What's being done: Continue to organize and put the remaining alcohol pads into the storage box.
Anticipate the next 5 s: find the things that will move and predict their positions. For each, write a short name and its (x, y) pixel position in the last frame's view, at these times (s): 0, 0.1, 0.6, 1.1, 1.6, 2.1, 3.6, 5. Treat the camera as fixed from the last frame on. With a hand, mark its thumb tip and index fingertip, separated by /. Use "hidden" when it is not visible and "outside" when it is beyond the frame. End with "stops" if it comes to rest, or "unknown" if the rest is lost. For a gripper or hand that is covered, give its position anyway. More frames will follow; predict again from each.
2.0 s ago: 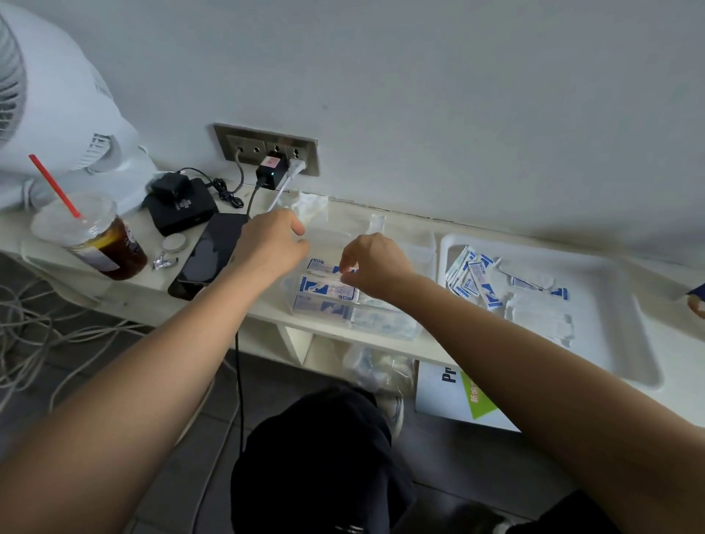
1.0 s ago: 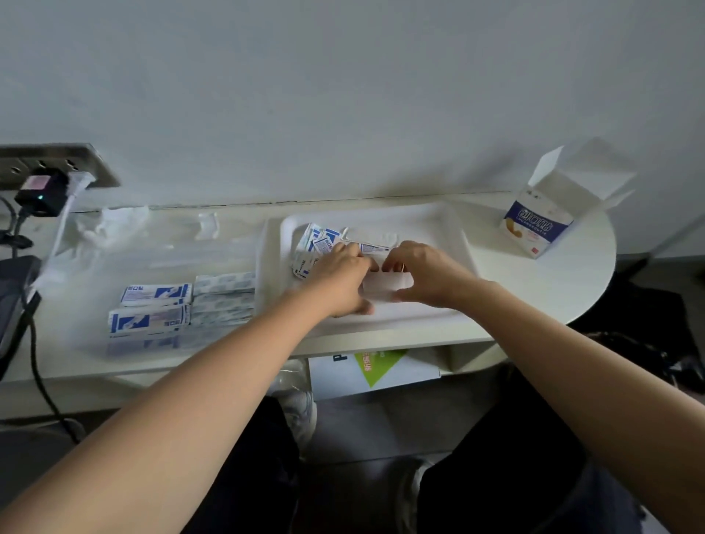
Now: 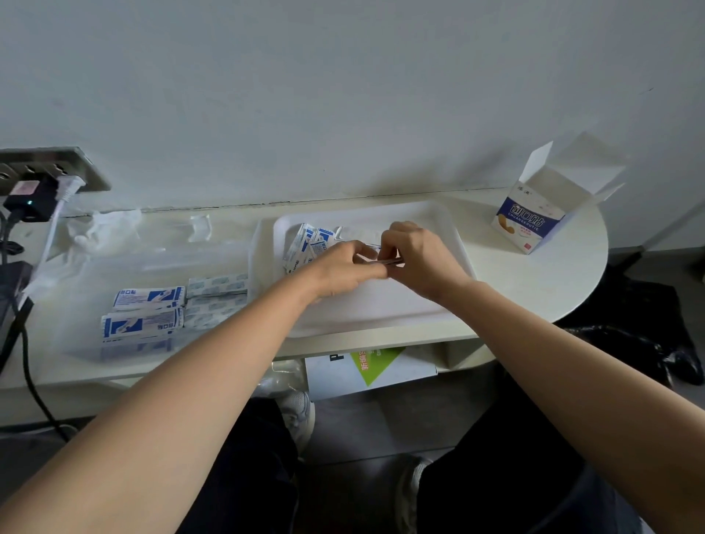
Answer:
stack of blue-and-white pad packets: (380, 261) (378, 261) (377, 259) (371, 247) (374, 247) (388, 235) (390, 256) (147, 286)
left hand: (392, 271)/(380, 265) (387, 255)/(384, 271) (374, 273)/(369, 263) (373, 244)/(381, 244) (376, 251)/(384, 246) (373, 247)/(373, 239) (371, 260)/(375, 252) (109, 260)/(101, 268)
right hand: (391, 264)/(391, 259) (392, 260)/(388, 255) (383, 263)/(379, 259) (379, 244)/(382, 252) (387, 243)/(385, 253) (403, 238)/(407, 241) (412, 258)/(410, 254) (169, 278)/(164, 274)

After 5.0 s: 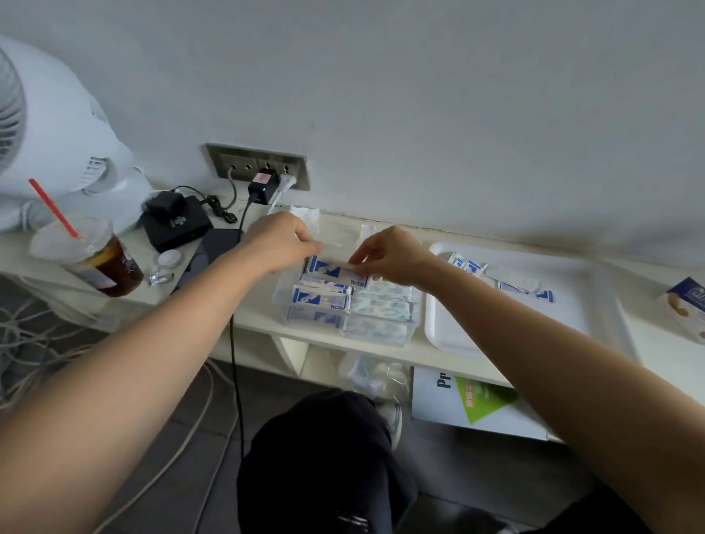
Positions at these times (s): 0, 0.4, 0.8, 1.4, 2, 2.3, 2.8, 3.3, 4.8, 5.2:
stack of blue-and-white pad packets: (334, 271) (314, 281) (326, 280) stops
bunch of blue-and-white pad packets: (466, 264) (466, 264) (466, 264) (469, 283) (479, 285) (491, 275) (510, 287) (513, 288) (547, 286) (527, 287)
white-backed pad packet: hidden hidden hidden hidden hidden hidden hidden hidden (491, 283) (470, 260)
left hand: (326, 244)/(315, 248) (294, 268)/(292, 246) (294, 251)/(295, 235) (453, 265)/(455, 260) (469, 291)/(473, 291) (496, 279)/(502, 278) (509, 288)/(513, 284) (507, 288)/(506, 278) (499, 274)/(503, 275) (471, 271)/(472, 272)
right hand: (357, 269)/(352, 265) (330, 303)/(328, 296) (337, 267)/(341, 272) (468, 306)/(485, 283) (478, 302)/(494, 289) (506, 276)/(514, 285) (514, 286)/(514, 289) (524, 291)/(523, 298) (551, 288)/(548, 295) (545, 294)/(536, 292)

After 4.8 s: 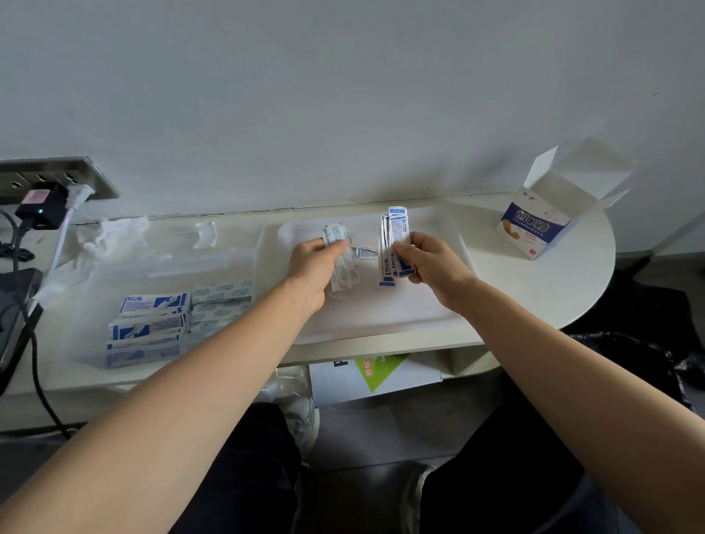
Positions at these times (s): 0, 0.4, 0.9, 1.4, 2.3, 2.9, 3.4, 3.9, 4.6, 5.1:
bunch of blue-and-white pad packets: (394, 244) (377, 250) (377, 264) (383, 284) (390, 279) (299, 251) (214, 253) (200, 254) (187, 263) (164, 311)
white-backed pad packet: (339, 257) (315, 237) (319, 246) (322, 255) stops
left hand: (347, 244)/(349, 245) (322, 248)/(323, 249) (353, 265)/(375, 255) (363, 288)/(379, 278) (375, 287)/(385, 272) (270, 251)/(273, 247) (162, 311)/(176, 300) (136, 296)/(156, 291) (130, 303)/(152, 313) (114, 304)/(136, 294)
right hand: (397, 246)/(395, 254) (393, 254)/(386, 254) (386, 269)/(377, 261) (396, 292)/(387, 280) (408, 287)/(400, 282) (320, 244)/(316, 240) (239, 245)/(232, 240) (216, 245)/(214, 241) (199, 253)/(196, 254) (175, 305)/(166, 307)

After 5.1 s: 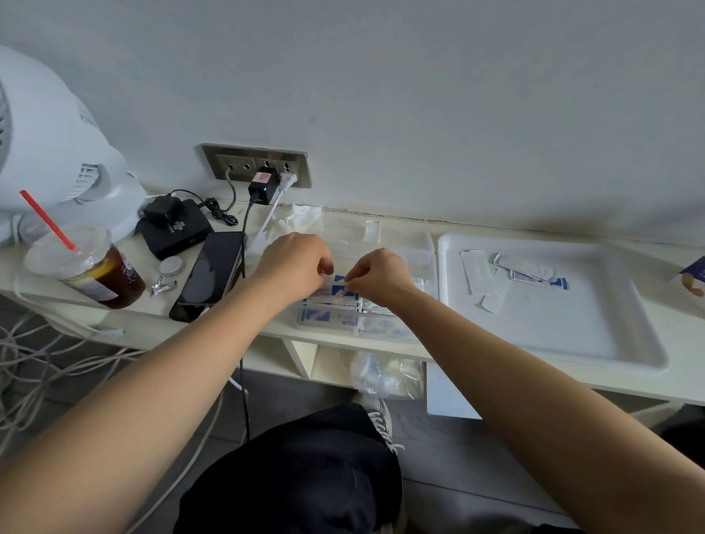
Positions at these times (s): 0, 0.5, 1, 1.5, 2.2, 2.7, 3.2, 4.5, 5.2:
white-backed pad packet: (525, 268) (525, 268) (525, 268) (525, 268) (535, 252) (545, 260) (549, 274) (542, 275) (531, 262)
white-backed pad packet: (475, 270) (475, 270) (475, 270) hidden hidden hidden (483, 272) (485, 263) (519, 247)
left hand: (319, 272)/(333, 268) (324, 282)/(328, 282) (462, 258)/(472, 255) (496, 282)/(481, 259) (490, 265)/(458, 251) (488, 281)/(465, 259) (494, 278)/(465, 252) (489, 267)/(481, 275) (522, 246)/(542, 253)
right hand: (355, 284)/(348, 284) (353, 289)/(350, 283) (499, 259)/(490, 258) (534, 266)/(537, 256) (533, 272)/(537, 268) (540, 275)/(542, 271) (544, 284)/(549, 290) (539, 289)/(542, 291) (527, 261)/(533, 283)

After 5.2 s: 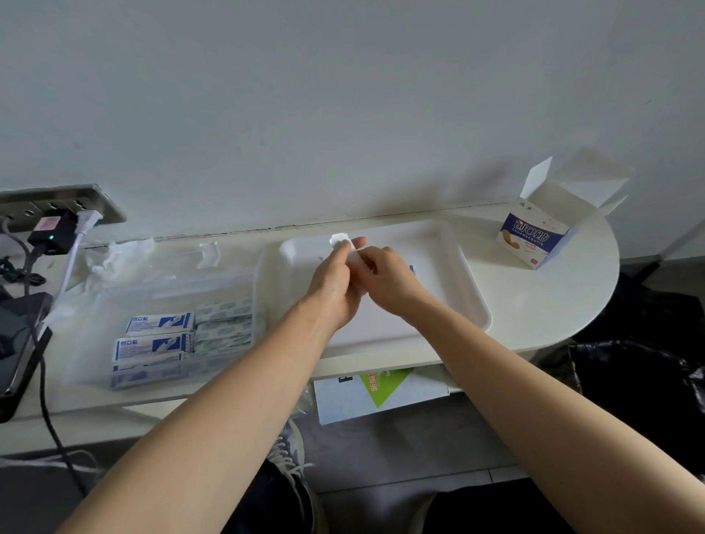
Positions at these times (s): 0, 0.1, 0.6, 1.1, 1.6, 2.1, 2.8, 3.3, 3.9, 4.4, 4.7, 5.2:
white-backed pad packet: (355, 257) (352, 251) (376, 263) (381, 265) (379, 265) (378, 267) (375, 274) (366, 272) (390, 274) (390, 279) (380, 281) (383, 284)
white-backed pad packet: (343, 243) (344, 239) (376, 260) (380, 262) (378, 262) (377, 264) (373, 270) (366, 270) (391, 272) (391, 276) (380, 278) (383, 281)
white-backed pad packet: (341, 291) (341, 291) (341, 291) (350, 285) (345, 295) (349, 294) (341, 289) (363, 278) (388, 283) (387, 289) (379, 292) (382, 294)
left hand: (348, 241)/(369, 244) (347, 241)/(372, 240) (357, 298)/(334, 250) (357, 302)/(350, 265) (344, 327)/(350, 269) (347, 317)/(353, 280) (323, 300)/(327, 276) (356, 284)/(358, 296) (335, 293)/(339, 289) (341, 305)/(331, 289) (333, 304)/(333, 276) (331, 313)/(342, 296)
right hand: (352, 257)/(359, 278) (352, 249)/(357, 273) (375, 257)/(382, 279) (379, 261)/(380, 275) (377, 263)/(380, 278) (376, 265)/(377, 277) (374, 269)/(376, 285) (366, 268)/(362, 285) (397, 273)/(389, 281) (395, 277)/(388, 284) (385, 277)/(378, 285) (388, 283)/(382, 291)

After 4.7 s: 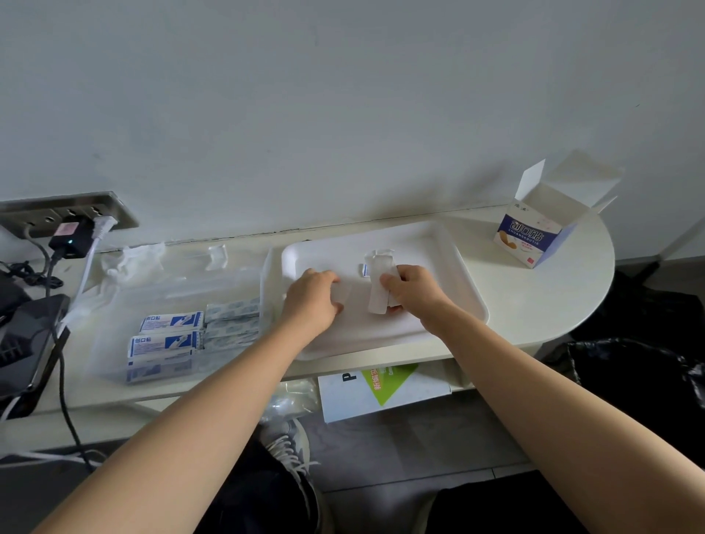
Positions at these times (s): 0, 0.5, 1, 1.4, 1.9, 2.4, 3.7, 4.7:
white-backed pad packet: (381, 281) (384, 283) (372, 290) (372, 271) (337, 279) (351, 274) (352, 275) (366, 266)
white-backed pad packet: (381, 277) (384, 281) (372, 288) (372, 269) (337, 279) (351, 274) (352, 275) (359, 263)
white-backed pad packet: (379, 288) (382, 290) (371, 294) (372, 274) (337, 279) (351, 274) (352, 275) (366, 268)
blue-printed pad packet: (367, 271) (367, 271) (367, 271) (349, 278) (328, 287) (338, 283) (341, 284) (374, 264)
left hand: (336, 303)/(336, 276) (335, 312)/(345, 295) (372, 305)/(371, 278) (369, 281)/(354, 261) (331, 265)/(351, 261) (343, 280)/(363, 262) (354, 269)/(363, 263) (363, 264)/(373, 260)
right hand: (386, 277)/(379, 285) (389, 282)/(384, 290) (374, 288)/(364, 292) (379, 276)/(373, 292) (360, 274)/(358, 262) (361, 283)/(359, 282) (358, 278)/(354, 285) (370, 276)/(374, 278)

